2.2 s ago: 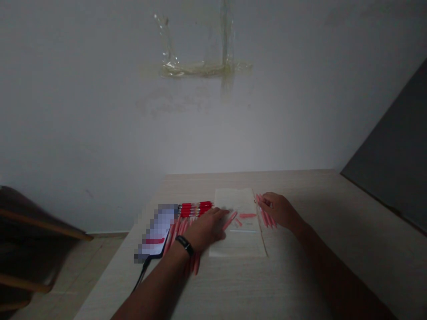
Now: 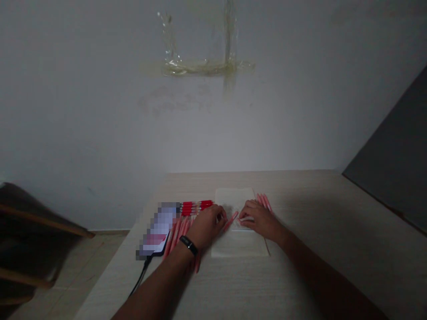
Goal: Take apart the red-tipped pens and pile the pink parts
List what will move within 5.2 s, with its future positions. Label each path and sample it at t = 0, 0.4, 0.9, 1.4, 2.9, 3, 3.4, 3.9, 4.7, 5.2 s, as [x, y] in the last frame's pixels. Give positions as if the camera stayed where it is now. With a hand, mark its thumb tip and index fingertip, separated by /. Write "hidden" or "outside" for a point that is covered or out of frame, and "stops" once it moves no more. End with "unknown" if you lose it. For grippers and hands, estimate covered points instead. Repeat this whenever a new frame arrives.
small pink pen clicker: [239, 222] hidden hidden hidden [238, 214] [238, 214] [238, 216] [237, 218] [237, 220] [237, 223]
left hand: [224, 219]/[226, 221] [225, 221]/[227, 221] [230, 220]/[230, 221] [232, 220]/[230, 222] [232, 217]/[229, 221] [232, 217]/[230, 221] [232, 218]/[230, 221] [232, 219]/[230, 222] [233, 221]/[231, 223] [234, 224]/[232, 225]
right hand: [241, 224]/[241, 222] [244, 222]/[244, 223] [239, 223]/[239, 224] [239, 226]/[239, 227] [242, 214]/[243, 215] unknown

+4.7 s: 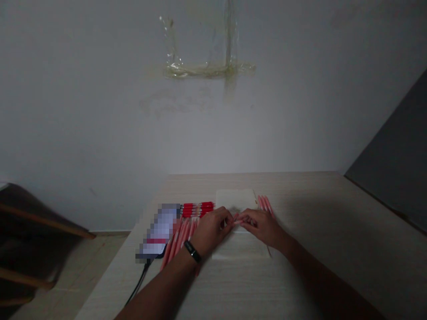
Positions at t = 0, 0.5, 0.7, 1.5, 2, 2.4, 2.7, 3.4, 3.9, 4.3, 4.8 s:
pink pen barrel: [234, 220] [234, 220] [235, 220] [234, 221] [234, 217] [234, 217] [236, 218] [236, 219] [230, 219] stops
right hand: [241, 225]/[237, 223] [238, 228]/[239, 226] [239, 227]/[239, 226] [244, 222]/[244, 222] [248, 216]/[248, 217] [250, 212]/[251, 214] [248, 215]/[248, 216] [248, 216]/[244, 213] [248, 218]/[247, 220] [249, 220]/[248, 221] [256, 232]/[254, 232]

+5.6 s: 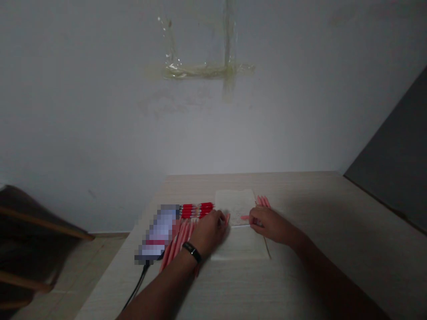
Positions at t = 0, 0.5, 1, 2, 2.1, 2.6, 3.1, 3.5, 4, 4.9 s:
left hand: [227, 223]/[225, 223] [229, 229]/[234, 230] [223, 228]/[227, 228] [227, 227]/[228, 229] [226, 228]/[229, 229] [227, 229]/[230, 230] [226, 228]/[228, 229] stops
right hand: [253, 225]/[254, 227] [243, 227]/[243, 227] [253, 225]/[254, 227] [249, 220]/[246, 218] [249, 221]/[244, 218] [250, 225]/[245, 219] [254, 223]/[252, 221] [253, 224]/[253, 224] [253, 217]/[251, 218] [254, 215]/[251, 215]

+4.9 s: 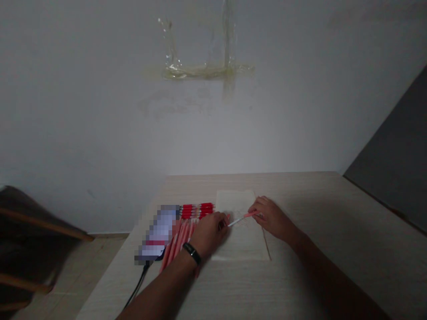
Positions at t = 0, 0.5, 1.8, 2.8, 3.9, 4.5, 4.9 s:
white pen refill: [236, 220] [236, 225] [236, 215] [235, 216] [237, 210] [242, 212] hidden
left hand: [225, 228]/[226, 229] [227, 228]/[230, 230] [226, 212]/[226, 217] [227, 215]/[226, 220] [227, 222]/[229, 218] [222, 221]/[229, 217] [227, 225]/[234, 222]
right hand: [254, 215]/[251, 215] [249, 221]/[245, 223] [248, 219]/[244, 218] [247, 219]/[243, 219] [253, 214]/[249, 213] [257, 212]/[249, 211] [249, 215]/[244, 213]

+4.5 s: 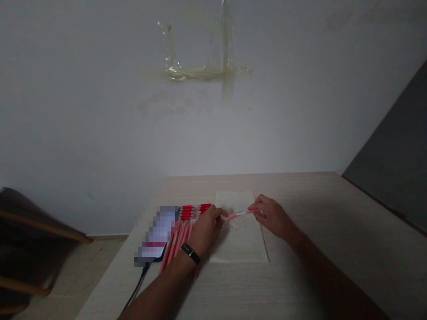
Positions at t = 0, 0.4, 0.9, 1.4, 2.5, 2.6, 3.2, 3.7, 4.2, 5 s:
pink pen barrel: [230, 217] [234, 220] [234, 221] [234, 218] [234, 218] [235, 217] [236, 220] [237, 220] [220, 211] [216, 209]
pink pen grip section: [253, 212] [248, 214] [246, 219] [247, 215] [247, 215] [249, 214] [248, 216] [250, 213] [235, 220] [236, 216]
left hand: [221, 222]/[228, 218] [226, 226]/[233, 223] [228, 223]/[234, 222] [226, 220]/[232, 219] [227, 221]/[233, 220] [227, 221]/[233, 220] [228, 224]/[234, 221] [231, 226]/[238, 221] [233, 218]/[231, 216] [231, 216]/[230, 214]
right hand: [256, 213]/[248, 212] [248, 216]/[243, 214] [247, 216]/[242, 213] [250, 214]/[250, 217] [250, 213]/[254, 218] [249, 214]/[252, 216] [249, 215]/[253, 220] [247, 215]/[251, 217] [247, 222]/[244, 218] [247, 220]/[243, 219]

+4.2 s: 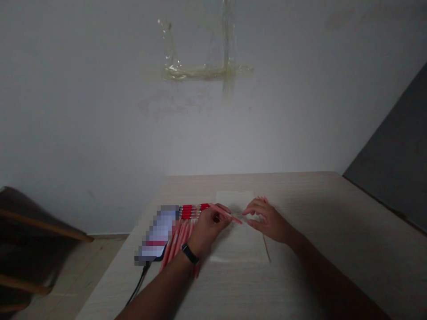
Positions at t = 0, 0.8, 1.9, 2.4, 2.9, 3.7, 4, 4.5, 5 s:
pink pen barrel: [221, 211] [216, 208] [221, 210] [221, 208] [228, 209] [253, 208] stops
pink pen grip section: [236, 220] [236, 215] [239, 220] [239, 220] [250, 205] [240, 215] [242, 216] [242, 218] [243, 213]
left hand: [233, 218]/[231, 215] [232, 215]/[230, 213] [233, 217]/[231, 214] [233, 216]/[232, 213] [226, 210]/[223, 211] [229, 241]/[232, 230] stops
right hand: [247, 222]/[244, 217] [247, 220]/[243, 218] [244, 224]/[244, 224] [244, 225]/[243, 224] [254, 208]/[253, 208] [247, 209]/[249, 216] [248, 208]/[247, 216] [248, 209]/[248, 217] [250, 207]/[249, 214]

